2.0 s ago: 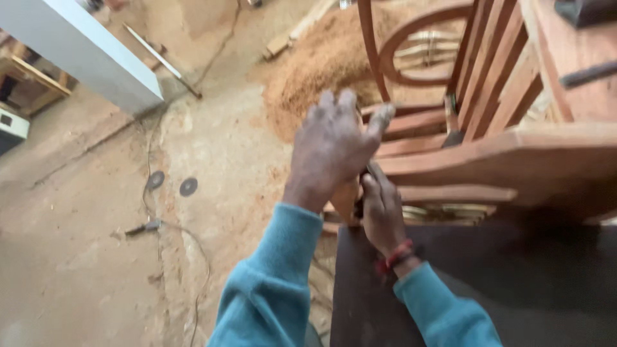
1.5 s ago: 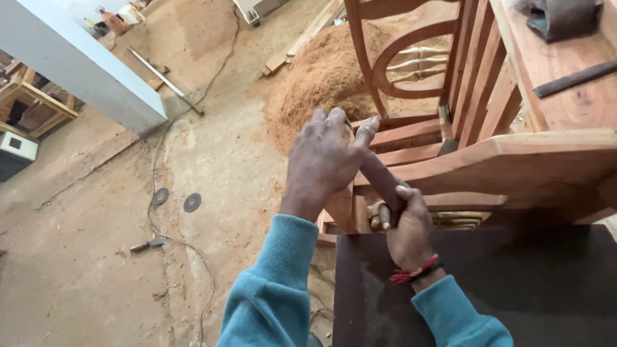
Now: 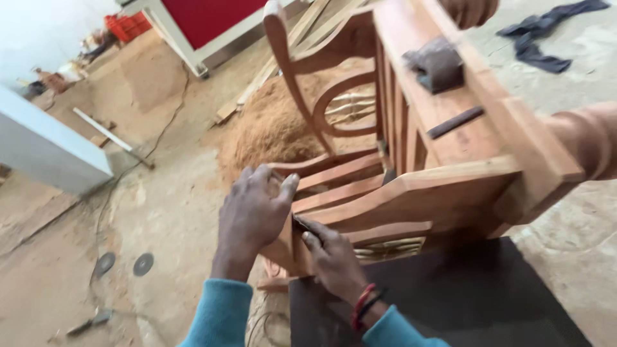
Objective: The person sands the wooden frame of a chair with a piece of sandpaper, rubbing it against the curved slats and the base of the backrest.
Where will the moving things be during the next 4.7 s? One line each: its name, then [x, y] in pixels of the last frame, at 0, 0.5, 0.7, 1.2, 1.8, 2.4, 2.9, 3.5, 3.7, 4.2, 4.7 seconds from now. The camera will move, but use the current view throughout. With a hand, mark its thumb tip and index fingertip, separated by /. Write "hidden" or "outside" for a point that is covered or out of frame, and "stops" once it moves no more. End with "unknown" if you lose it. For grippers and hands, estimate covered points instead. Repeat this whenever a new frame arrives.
flat dark sandpaper strip: [308, 229] [462, 169] [461, 168] [454, 170] stops
thin folded sandpaper stick: [456, 122] [456, 122] [443, 124] [462, 90] [308, 212] [301, 230] [298, 229] [293, 227] [293, 220] [287, 215] [288, 220]
right hand: [302, 229]/[294, 212] [441, 182]/[451, 148] [456, 130]/[447, 117] [443, 90]/[447, 79] [302, 215]/[299, 204] [297, 225]/[291, 217] [296, 225]/[292, 213] stops

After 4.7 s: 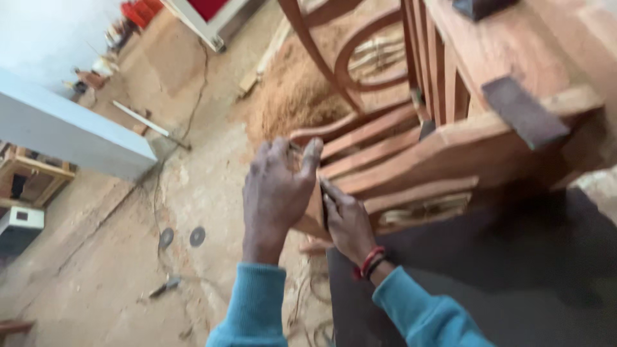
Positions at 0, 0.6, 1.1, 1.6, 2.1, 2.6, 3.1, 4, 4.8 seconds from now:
thin folded sandpaper stick: [324, 190] [324, 182] [324, 185] [323, 188] [325, 188] [325, 194] [326, 202] [338, 180] [325, 187]
left hand: [319, 147]/[296, 161] [320, 142]/[294, 157] [319, 142]/[295, 160] [318, 143]/[294, 162] [321, 141]/[295, 160] stops
right hand: [330, 200]/[324, 181] [329, 201]/[323, 180] [329, 200]/[323, 179] [329, 196]/[323, 176] [328, 199]/[322, 178] [328, 202]/[321, 179] [328, 204]/[321, 183] [349, 181]/[343, 170] [331, 199]/[325, 180]

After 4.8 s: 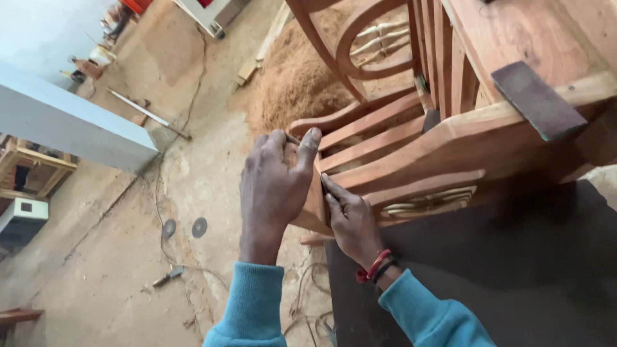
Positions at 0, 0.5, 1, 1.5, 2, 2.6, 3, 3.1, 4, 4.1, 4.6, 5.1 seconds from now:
left hand: [316, 136]/[293, 157] [314, 137]/[291, 159] [313, 130]/[294, 150] [311, 124]/[295, 142] [309, 124]/[292, 143] [312, 126]/[293, 144] [315, 131]/[296, 151] [313, 130]/[294, 153] [311, 126]/[294, 145] [312, 128]/[295, 147] [311, 126]/[293, 144] [314, 132]/[296, 145]

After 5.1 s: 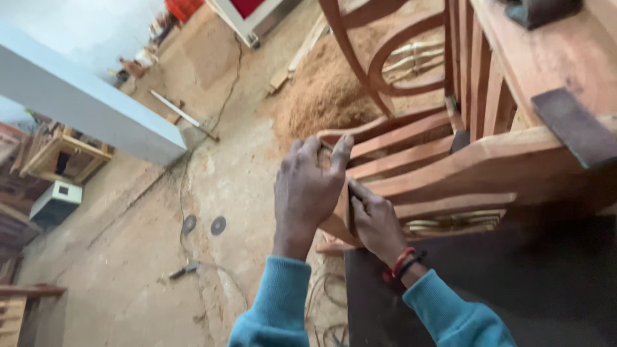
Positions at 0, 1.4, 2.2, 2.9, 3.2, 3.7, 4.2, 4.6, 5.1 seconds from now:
thin folded sandpaper stick: [351, 191] [351, 201] [352, 192] [353, 205] [353, 205] [352, 195] [351, 201] [353, 198] [352, 206]

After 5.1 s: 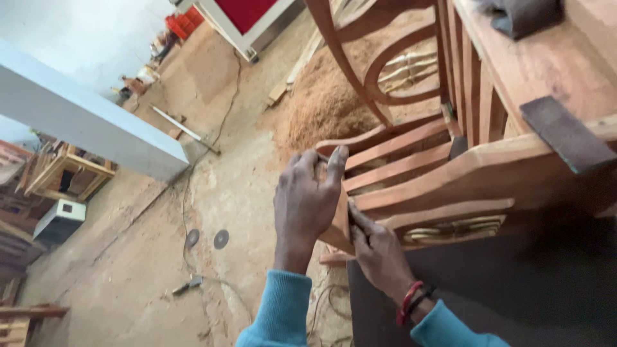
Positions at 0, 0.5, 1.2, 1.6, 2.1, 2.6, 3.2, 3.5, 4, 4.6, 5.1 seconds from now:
thin folded sandpaper stick: [351, 212] [350, 203] [350, 206] [352, 203] [350, 205] [352, 207] [352, 201] [351, 201] [349, 198] [353, 201] [386, 189]
left hand: [343, 143]/[325, 158] [342, 150]/[325, 166] [341, 140]/[324, 157] [345, 144]/[328, 156] [343, 150]/[325, 165] [344, 150]/[328, 169] [345, 142]/[328, 156] [344, 139]/[327, 155] [339, 139]/[325, 156] [336, 149]/[323, 166] [335, 146]/[323, 172]
right hand: [355, 217]/[347, 193] [356, 218]/[349, 196] [355, 214]/[350, 192] [354, 214]/[346, 193] [355, 220]/[347, 196] [361, 210]/[353, 186] [357, 213]/[350, 191] [355, 209]/[348, 187] [356, 212]/[349, 190] [361, 209]/[351, 190] [392, 200]/[382, 177]

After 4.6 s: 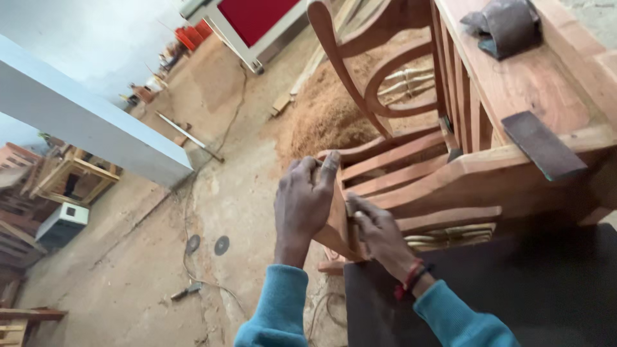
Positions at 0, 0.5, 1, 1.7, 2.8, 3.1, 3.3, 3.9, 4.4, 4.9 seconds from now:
thin folded sandpaper stick: [350, 205] [381, 193] [353, 208] [353, 205] [354, 209] [357, 207] [357, 215] [355, 213] stops
left hand: [333, 155]/[322, 171] [332, 152]/[321, 176] [335, 151]/[327, 169] [333, 150]/[330, 163] [336, 149]/[332, 162] [338, 150]/[331, 169] [337, 146]/[331, 162] [336, 147]/[330, 166] stops
right hand: [358, 212]/[349, 195] [386, 203]/[378, 182] [359, 215]/[350, 197] [356, 213]/[349, 197] [356, 215]/[349, 197] [359, 213]/[351, 198] [358, 217]/[351, 202] [357, 219]/[350, 201] [354, 215]/[347, 196] [354, 215]/[348, 199]

